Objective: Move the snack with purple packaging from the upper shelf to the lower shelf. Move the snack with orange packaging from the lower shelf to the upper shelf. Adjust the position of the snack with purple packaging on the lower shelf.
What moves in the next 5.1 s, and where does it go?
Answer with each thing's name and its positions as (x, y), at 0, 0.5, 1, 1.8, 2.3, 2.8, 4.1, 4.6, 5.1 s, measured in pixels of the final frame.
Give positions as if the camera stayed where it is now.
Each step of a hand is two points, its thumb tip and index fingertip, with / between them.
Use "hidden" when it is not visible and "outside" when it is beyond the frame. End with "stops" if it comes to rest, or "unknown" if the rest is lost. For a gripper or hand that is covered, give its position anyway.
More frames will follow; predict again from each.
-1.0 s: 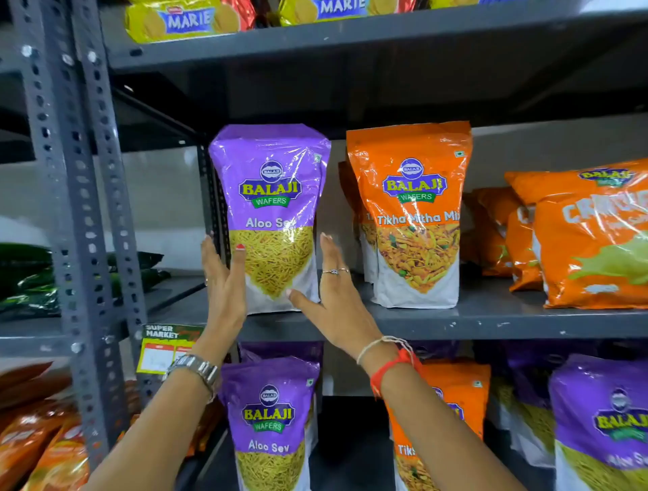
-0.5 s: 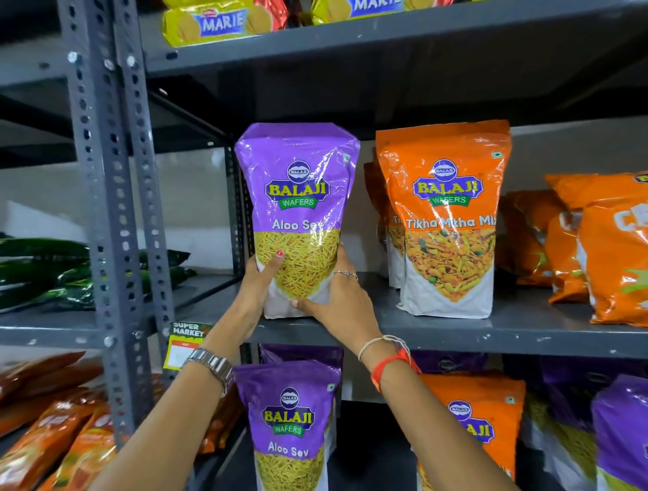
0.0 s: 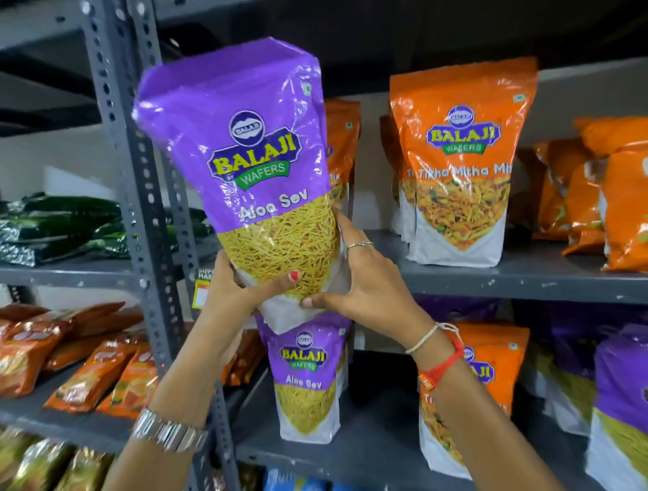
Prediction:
purple Aloo Sev snack bag: (265, 192) (299, 367) (355, 393) (363, 385) stops
orange Tikha Mitha Mix snack bag: (471, 395) (471, 395) (471, 395) (471, 395) (465, 389) (452, 390) (305, 168) (301, 175) (319, 257)
left hand: (304, 287)/(265, 240) (335, 452)/(282, 407) (381, 467)/(333, 422) (441, 448)/(421, 412) (454, 432)/(425, 411) (440, 448)/(420, 414) (293, 200)/(281, 202) (282, 207)/(260, 204) (321, 358)/(314, 346)
right hand: (297, 302)/(330, 204) (325, 461)/(346, 369) (369, 473)/(386, 408) (460, 446)/(508, 421) (461, 448)/(495, 420) (452, 467)/(487, 421) (303, 209)/(330, 204) (306, 219)/(338, 205) (390, 372)/(400, 364)

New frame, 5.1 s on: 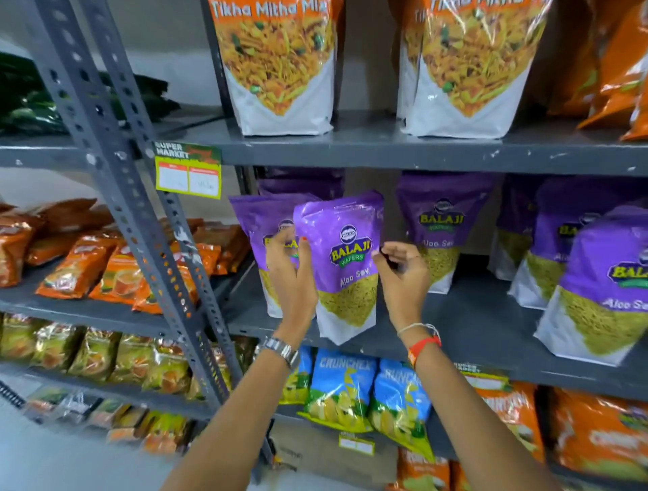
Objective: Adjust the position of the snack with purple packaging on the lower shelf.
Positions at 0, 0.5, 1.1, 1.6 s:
purple Aloo Sev snack bag: (344, 267) (346, 267) (415, 261) (447, 268)
left hand: (302, 239)/(296, 229) (324, 292)/(309, 287) (383, 275)/(385, 275) (416, 280)/(415, 279)
right hand: (373, 253)/(383, 246) (355, 282)/(364, 273) (429, 284)/(437, 281) (459, 294)/(469, 292)

